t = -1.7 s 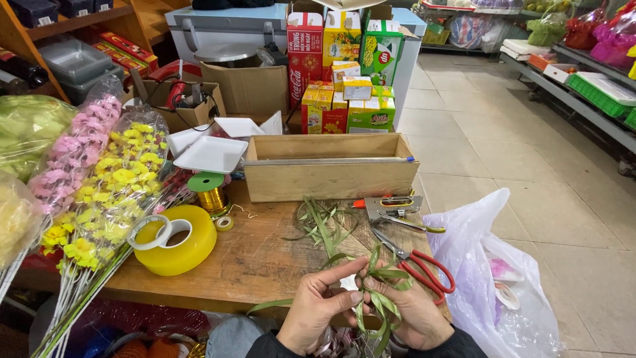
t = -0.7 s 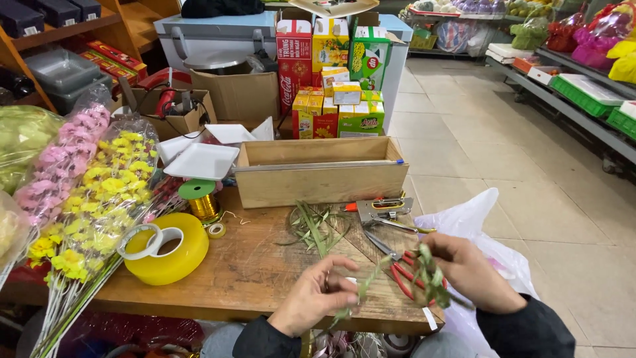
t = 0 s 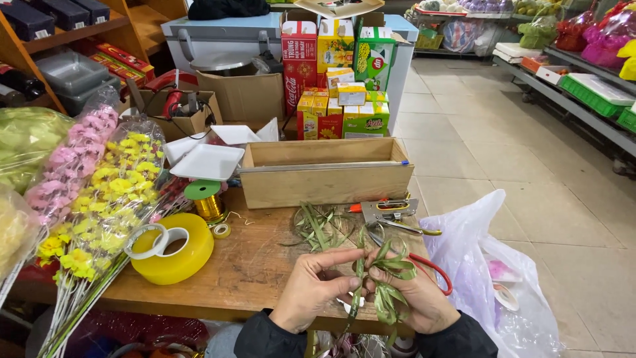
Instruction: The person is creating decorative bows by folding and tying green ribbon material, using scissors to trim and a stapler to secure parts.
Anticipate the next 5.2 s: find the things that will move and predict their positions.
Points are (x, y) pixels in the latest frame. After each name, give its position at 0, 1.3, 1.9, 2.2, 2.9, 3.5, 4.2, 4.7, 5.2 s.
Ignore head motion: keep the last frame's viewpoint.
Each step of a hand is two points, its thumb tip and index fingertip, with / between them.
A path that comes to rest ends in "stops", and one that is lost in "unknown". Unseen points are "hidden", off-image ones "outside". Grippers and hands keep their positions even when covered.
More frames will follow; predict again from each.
green ribbon bow: (385, 278) (401, 252) (397, 260) (392, 265) (392, 267) (395, 284) (389, 282) (388, 281) (375, 286)
left hand: (361, 284)/(363, 254) (376, 314)/(387, 302) (332, 292)/(342, 290) (326, 290)/(335, 286) (346, 295)/(348, 289) (318, 244)/(327, 245) (338, 266)/(341, 255) (345, 275)/(345, 252) (354, 287)/(354, 255)
right hand: (369, 270)/(371, 262) (394, 240)/(390, 235) (388, 251)/(386, 248) (382, 258)/(379, 258) (386, 259)/(386, 256) (384, 273)/(384, 270) (380, 276)/(386, 267) (376, 276)/(378, 263) (360, 277)/(356, 278)

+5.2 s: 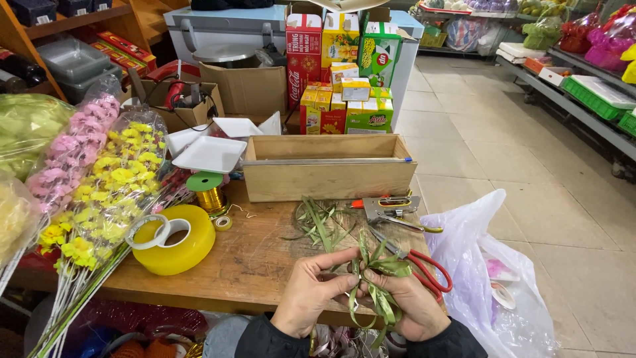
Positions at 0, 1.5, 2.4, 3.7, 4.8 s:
green ribbon bow: (379, 280) (432, 250) (394, 261) (409, 240) (413, 269)
left hand: (359, 281)/(359, 250) (375, 302)/(378, 283) (372, 271)/(375, 237) (382, 310)/(388, 292) (341, 243)/(358, 232)
right hand: (364, 272)/(359, 272) (457, 235)/(440, 235) (381, 251)/(377, 235) (402, 229)/(395, 227) (401, 256)/(402, 252)

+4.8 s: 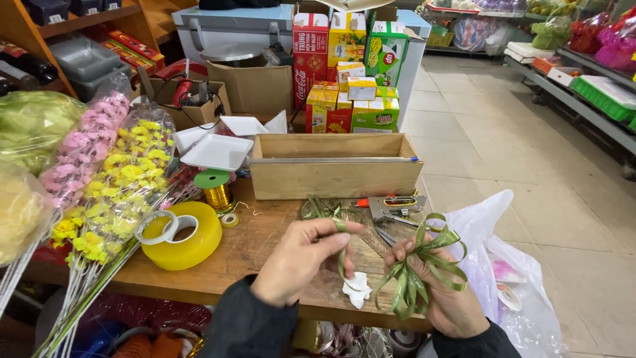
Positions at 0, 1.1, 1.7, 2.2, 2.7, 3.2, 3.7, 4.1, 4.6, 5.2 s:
green ribbon bow: (417, 266) (386, 274) (388, 272) (387, 270) (389, 276) (441, 261) (441, 250) (395, 263) (393, 263) (408, 249)
left hand: (346, 240)/(363, 230) (365, 284)/(368, 249) (367, 283)/(372, 246) (367, 285)/(370, 245) (361, 288)/(378, 246) (361, 298)/(377, 273) (376, 257)/(389, 233) (370, 268)/(376, 233) (374, 270)/(382, 235) (354, 249)/(357, 233)
right hand: (406, 254)/(406, 250) (373, 268)/(370, 258) (376, 268)/(370, 261) (374, 267)/(369, 256) (375, 279)/(368, 261) (446, 254)/(438, 247) (423, 245)/(420, 239) (379, 257)/(375, 251) (381, 258)/(382, 253) (396, 244)/(394, 237)

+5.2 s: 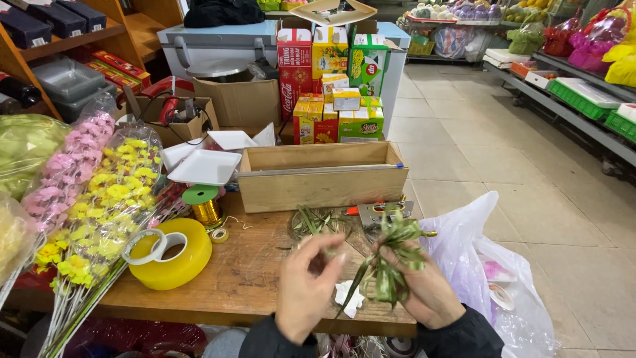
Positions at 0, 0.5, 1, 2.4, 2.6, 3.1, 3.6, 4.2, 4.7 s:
green ribbon bow: (395, 255) (395, 260) (399, 280) (372, 285) (371, 283) (362, 282) (352, 283) (329, 280) (253, 311)
left hand: (341, 258)/(343, 242) (353, 292)/(365, 273) (283, 260)/(292, 246) (349, 291)/(352, 260) (352, 294)/(353, 263) (344, 280)/(338, 259) (353, 287)/(335, 282) (324, 290)/(324, 293) (257, 310)/(256, 310)
right hand: (382, 250)/(380, 243) (384, 252)/(380, 246) (389, 271)/(390, 271) (357, 280)/(354, 279) (356, 280)/(350, 274) (356, 276)/(356, 257) (348, 285)/(359, 264) (328, 288)/(343, 270) (331, 262)/(326, 259)

